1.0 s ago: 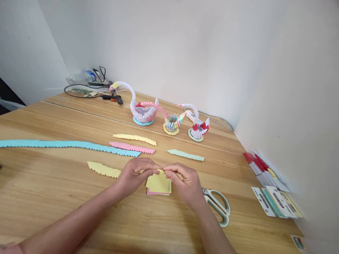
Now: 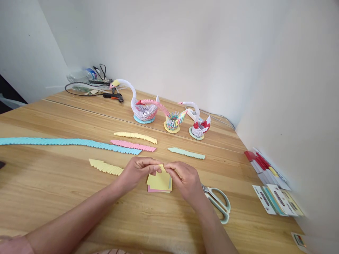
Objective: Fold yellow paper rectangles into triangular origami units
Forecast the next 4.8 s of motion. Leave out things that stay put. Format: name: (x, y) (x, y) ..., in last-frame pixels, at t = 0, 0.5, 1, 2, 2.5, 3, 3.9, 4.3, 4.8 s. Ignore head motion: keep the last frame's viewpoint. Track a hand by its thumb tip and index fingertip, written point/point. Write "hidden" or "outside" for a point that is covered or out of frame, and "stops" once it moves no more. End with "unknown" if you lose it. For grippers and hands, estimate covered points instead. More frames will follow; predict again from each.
small folded yellow paper triangle: (162, 167) (162, 167) (160, 169) (162, 169) (162, 166) (157, 169) (151, 173) (148, 172) (148, 176)
thick strip of nested yellow origami units: (108, 168) (108, 168) (108, 168) (108, 168) (108, 168) (135, 174) (131, 171) (131, 170) (132, 175)
left hand: (161, 167)/(163, 166) (162, 167)/(164, 168) (159, 169)/(159, 171) (158, 166)/(155, 170) (150, 162)/(152, 156) (137, 177)/(140, 173) (143, 176)/(147, 176) (144, 175)/(148, 173) (145, 179)/(151, 175)
right hand: (168, 169)/(162, 168) (168, 169)/(162, 169) (165, 171)/(162, 173) (168, 170)/(166, 172) (167, 168)/(166, 170) (164, 171)/(162, 173) (159, 176)/(156, 178) (154, 173)/(152, 170) (151, 174)/(150, 173)

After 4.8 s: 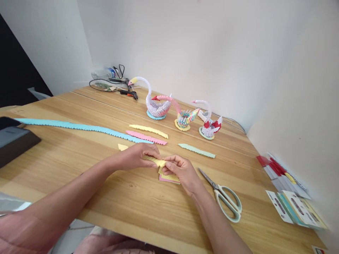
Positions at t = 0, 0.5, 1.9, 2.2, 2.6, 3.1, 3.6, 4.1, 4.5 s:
thick strip of nested yellow origami units: (149, 159) (120, 148) (127, 148) stops
yellow origami paper sheet: (169, 176) (169, 176) (171, 164) (174, 158) (183, 154) (177, 159) (182, 149) stops
yellow square paper sheet: hidden hidden (170, 172) (172, 161) (170, 170) (170, 175) stops
left hand: (159, 165)/(164, 163) (151, 159)/(155, 157) (171, 150)/(172, 151) (172, 148)/(172, 149) (168, 159)/(174, 157) (176, 152)/(172, 157) (178, 151)/(170, 155) (179, 152)/(175, 146) (179, 154)/(175, 148)
right hand: (165, 161)/(163, 161) (180, 154)/(177, 151) (174, 163)/(172, 170) (179, 158)/(178, 162) (186, 152)/(187, 157) (182, 154)/(182, 148) (189, 153)/(188, 154) (188, 152)/(189, 156) (186, 153)/(189, 143)

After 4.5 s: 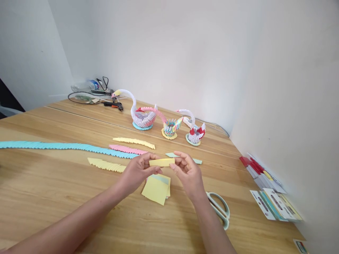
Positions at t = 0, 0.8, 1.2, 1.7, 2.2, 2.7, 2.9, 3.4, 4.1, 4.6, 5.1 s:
left hand: (163, 166)/(160, 160) (162, 162)/(160, 163) (161, 163)/(159, 165) (159, 161)/(157, 164) (167, 166)/(161, 173) (154, 151)/(155, 163) (160, 162)/(160, 171) (160, 160)/(162, 170) (157, 158)/(157, 168) (157, 156)/(158, 168) (160, 161)/(158, 170)
right hand: (171, 164)/(174, 153) (171, 165)/(171, 154) (167, 167)/(169, 155) (172, 163)/(173, 154) (166, 167)/(165, 159) (170, 163)/(170, 153) (170, 163)/(170, 153) (169, 163)/(171, 153) (169, 170)/(167, 167) (171, 168)/(163, 167) (163, 167)/(166, 162)

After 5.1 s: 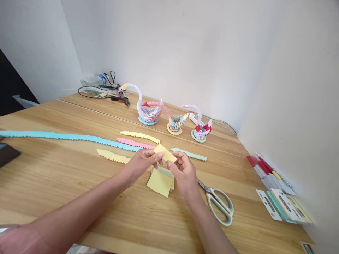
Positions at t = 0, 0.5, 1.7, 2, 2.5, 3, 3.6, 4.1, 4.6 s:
yellow origami paper sheet: (165, 153) (165, 163) (168, 164) (171, 161) (169, 162) (168, 165) (170, 167) (175, 162) (171, 164)
left hand: (166, 155)/(163, 163) (167, 159)/(160, 169) (165, 165)/(164, 176) (171, 165)/(171, 164) (169, 162)/(165, 169) (169, 166)/(163, 174) (170, 169)/(163, 177) (170, 167)/(168, 170) (173, 168)/(173, 158)
right hand: (168, 161)/(171, 156) (172, 167)/(165, 163) (171, 162)/(168, 163) (173, 159)/(172, 163) (172, 160)/(171, 164) (171, 163)/(169, 165) (175, 161)/(173, 165) (180, 158)/(178, 161) (177, 160)/(174, 163)

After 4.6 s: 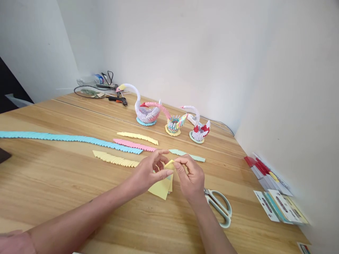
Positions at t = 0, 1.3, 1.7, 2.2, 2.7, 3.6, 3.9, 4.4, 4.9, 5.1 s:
yellow origami paper sheet: (169, 165) (165, 171) (170, 168) (167, 158) (166, 159) (164, 156) (165, 156) (164, 157) (166, 158) (167, 155)
left hand: (172, 169)/(172, 159) (171, 174)/(160, 185) (168, 164)/(169, 167) (164, 158)/(166, 156) (166, 158)/(167, 165) (166, 161)/(165, 168) (167, 161)/(166, 169) (168, 162)/(166, 168) stops
right hand: (176, 161)/(173, 165) (169, 166)/(167, 171) (174, 162)/(171, 166) (175, 163)/(169, 150) (177, 163)/(168, 164) (171, 159)/(173, 163) (172, 159)/(174, 163) (171, 159)/(173, 164) (167, 165)/(165, 154) (167, 163)/(167, 151)

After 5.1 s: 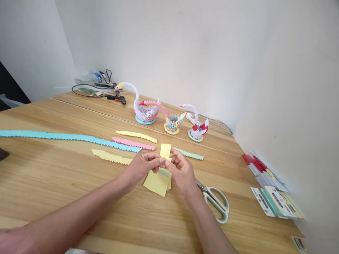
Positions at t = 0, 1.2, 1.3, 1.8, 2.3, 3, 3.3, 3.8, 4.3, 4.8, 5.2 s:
yellow origami paper sheet: (165, 154) (160, 164) (159, 164) (159, 163) (161, 164) (162, 162) (162, 164) (165, 170) (165, 152) stops
right hand: (166, 161)/(165, 150) (171, 162)/(165, 160) (172, 164)/(163, 161) (173, 163)/(163, 159) (172, 162)/(164, 160) (175, 158)/(169, 150) (167, 160)/(165, 162) (167, 163)/(168, 166) (168, 158)/(169, 162) (170, 157)/(172, 153) (169, 158)/(168, 153)

